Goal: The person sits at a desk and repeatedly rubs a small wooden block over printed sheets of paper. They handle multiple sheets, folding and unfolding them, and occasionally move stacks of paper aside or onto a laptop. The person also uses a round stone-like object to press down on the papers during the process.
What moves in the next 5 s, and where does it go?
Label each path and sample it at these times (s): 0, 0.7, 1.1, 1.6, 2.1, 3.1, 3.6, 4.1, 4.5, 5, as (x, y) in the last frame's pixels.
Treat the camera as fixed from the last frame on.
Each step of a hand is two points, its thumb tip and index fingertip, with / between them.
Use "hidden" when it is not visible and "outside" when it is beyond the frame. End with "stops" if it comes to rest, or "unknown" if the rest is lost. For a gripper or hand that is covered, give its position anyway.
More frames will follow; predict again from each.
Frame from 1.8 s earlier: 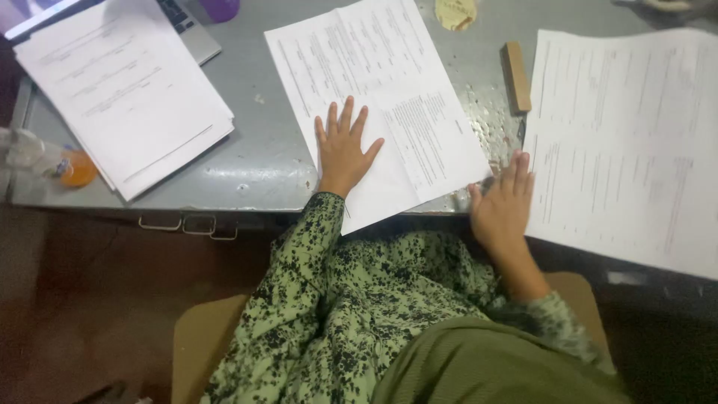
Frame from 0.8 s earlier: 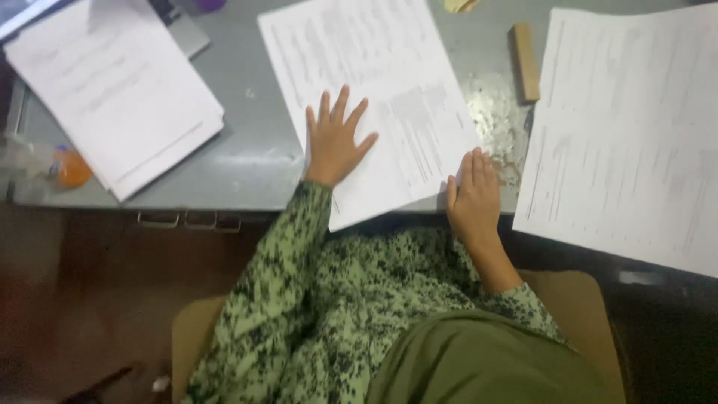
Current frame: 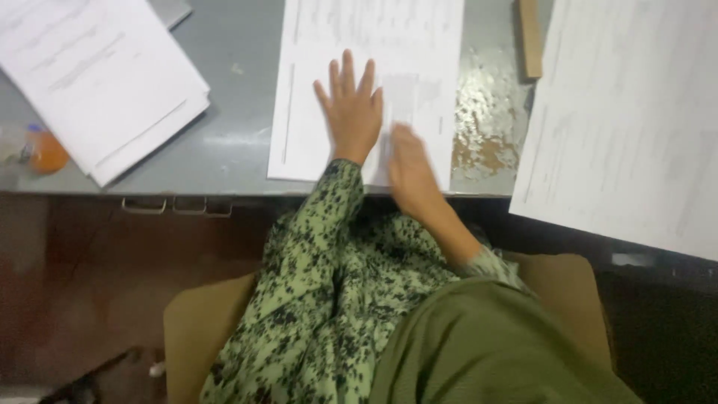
small wooden block: (530, 36) (530, 36) (530, 36) (519, 22) (407, 88) (370, 32) outside outside outside hidden
left hand: (380, 89)/(370, 58) (379, 91)/(377, 54) (385, 96)/(375, 65) (402, 90)/(377, 73) (397, 90)/(381, 56) (378, 78)/(369, 48) (393, 82)/(389, 48) (395, 82)/(391, 48) (396, 87)/(379, 59) (395, 82)/(386, 51)
right hand: (393, 159)/(394, 130) (383, 67)/(373, 44) (426, 23)/outside (510, 42)/(531, 10) (406, 109)/(403, 79) (370, 61)/(367, 29) outside outside (356, 22)/outside unknown

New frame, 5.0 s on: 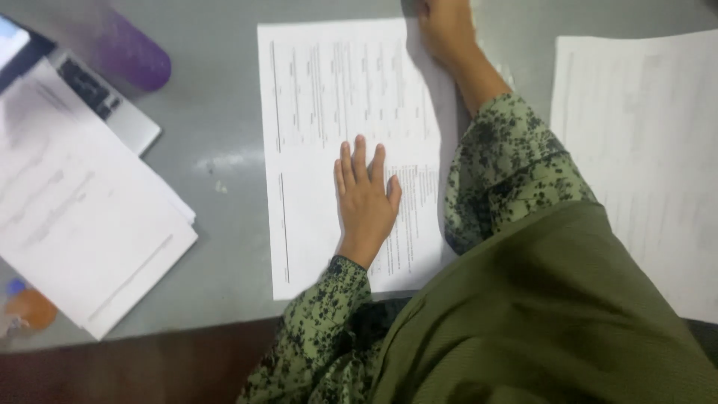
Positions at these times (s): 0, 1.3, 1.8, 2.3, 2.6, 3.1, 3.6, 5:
printed paper sheet: (359, 157) (373, 206) (381, 209) (351, 237) (326, 228) (329, 227) (338, 221) (327, 200)
left hand: (393, 176)/(380, 145) (385, 235)/(377, 233) (388, 267)/(385, 241) (307, 204)/(296, 181) (235, 231)/(231, 218) (335, 297)/(335, 283) (305, 277)/(301, 260) (266, 234)/(251, 217)

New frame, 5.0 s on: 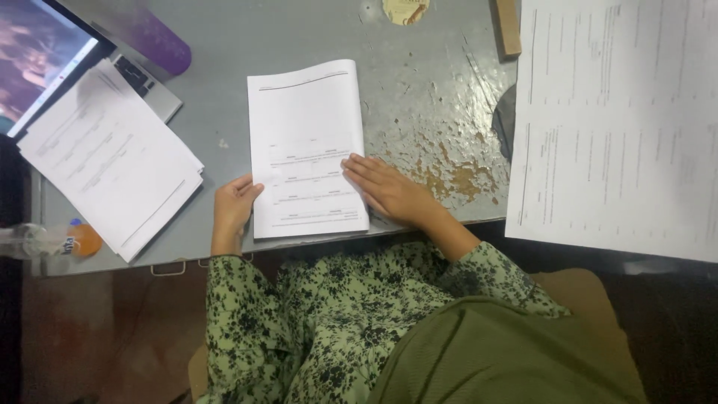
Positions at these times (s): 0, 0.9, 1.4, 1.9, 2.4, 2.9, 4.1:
printed paper sheet: (307, 149) (303, 144) (303, 153) (294, 153) (297, 153) (290, 150) (291, 165)
small wooden block: (507, 25) (507, 25) (507, 25) (492, 8) (364, 135) (364, 89) (373, 213)
left hand: (263, 184)/(253, 173) (327, 180)/(344, 157) (337, 182)/(344, 155) (344, 186)/(342, 167) (345, 186)/(321, 150) (326, 179)/(325, 150) (348, 174)/(333, 151)
right hand: (363, 194)/(344, 173) (370, 193)/(345, 168) (383, 271)/(351, 255) (491, 31)/(496, 28) (387, 147)/(373, 144) (377, 104)/(370, 90) (384, 234)/(361, 209)

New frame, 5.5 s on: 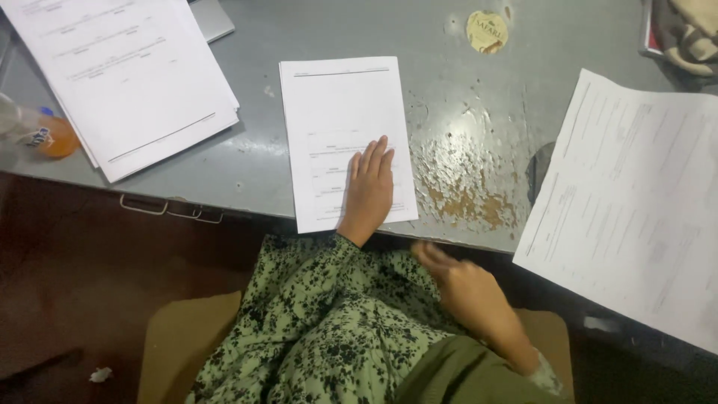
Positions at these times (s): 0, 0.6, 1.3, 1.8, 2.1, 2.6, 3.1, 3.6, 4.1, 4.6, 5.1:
printed paper sheet: (347, 143) (361, 170) (334, 250) (352, 262) (328, 284) (315, 211) (327, 214) (238, 187) (103, 67) (151, 76) (151, 76)
small wooden block: (430, 255) (496, 167) (497, 185) stops
printed paper sheet: (634, 208) (634, 208) (634, 208) (634, 208) (634, 208) (634, 208) (634, 208) (634, 208) (634, 208) (634, 208) (672, 224)
left hand: (389, 175)/(395, 154) (364, 240)/(386, 221) (266, 207)/(266, 201) (218, 204)/(249, 181) (273, 237)/(283, 220) (282, 205)/(269, 194) (290, 210)/(280, 202) (126, 190)/(97, 183) (147, 179)/(110, 172) (110, 173)/(80, 162) (189, 185)/(180, 162)
right hand: (444, 272)/(419, 248) (486, 181)/(487, 160) (422, 228)/(406, 217) (402, 278)/(387, 278) (379, 320)/(351, 317) (404, 273)/(409, 248) (384, 257)/(382, 255) (313, 241)/(319, 229) (190, 138)/(193, 136) (418, 182)/(440, 153) (596, 272)/(597, 249)

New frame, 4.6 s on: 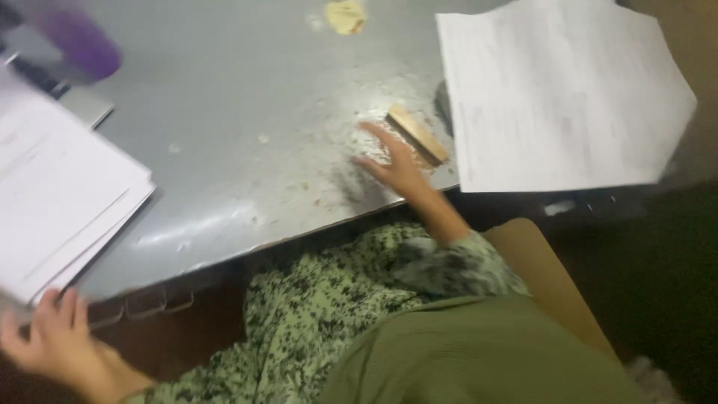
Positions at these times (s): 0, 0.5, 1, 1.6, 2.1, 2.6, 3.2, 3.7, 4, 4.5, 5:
small wooden block: (418, 134) (418, 134) hidden hidden (439, 128) (503, 78) hidden hidden hidden hidden hidden
printed paper sheet: (561, 99) (629, 77) (457, 68) (306, 162) (292, 144) (333, 136) (359, 123) (359, 129) (365, 153) (319, 170) (321, 170)
left hand: (48, 306)/(8, 313) (139, 271)/(119, 255) (223, 255)/(244, 228) (186, 294)/(173, 292) (213, 262)/(203, 249) (246, 262)/(235, 251) (269, 263)/(257, 255) (266, 256)/(259, 247) (290, 243)/(278, 232) (274, 246)/(276, 238) (273, 253)/(276, 245)
right hand: (354, 159)/(358, 126) (535, 159)/(526, 141) (382, 211)/(373, 210) (429, 189)/(416, 189) (428, 146)/(434, 128) (509, 102)/(513, 92) (475, 79)/(490, 69) unknown

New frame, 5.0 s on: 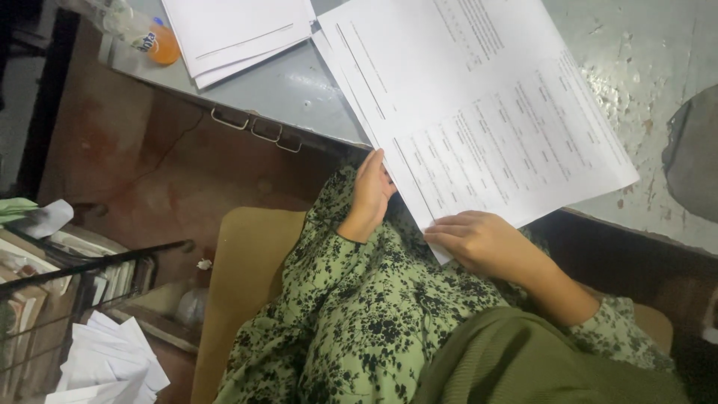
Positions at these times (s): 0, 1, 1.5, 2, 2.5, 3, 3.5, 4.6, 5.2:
printed paper sheet: (471, 107) (470, 104) (453, 107) outside (511, 86) (507, 84) (507, 86) (491, 78) (495, 84)
left hand: (377, 155)/(384, 149) (376, 151)/(384, 140) (384, 119)/(378, 111) (472, 13)/outside (452, 182)/(468, 159) (439, 188)/(454, 193) (451, 174)/(459, 188) (449, 172)/(451, 172) (444, 172)/(448, 178)
right hand: (442, 244)/(429, 242) (455, 236)/(434, 232) (442, 264)/(431, 243) (478, 265)/(461, 251) (481, 197)/(485, 157) (512, 183)/(501, 146) (543, 176)/(519, 129) (474, 177)/(472, 151) (476, 176)/(474, 161)

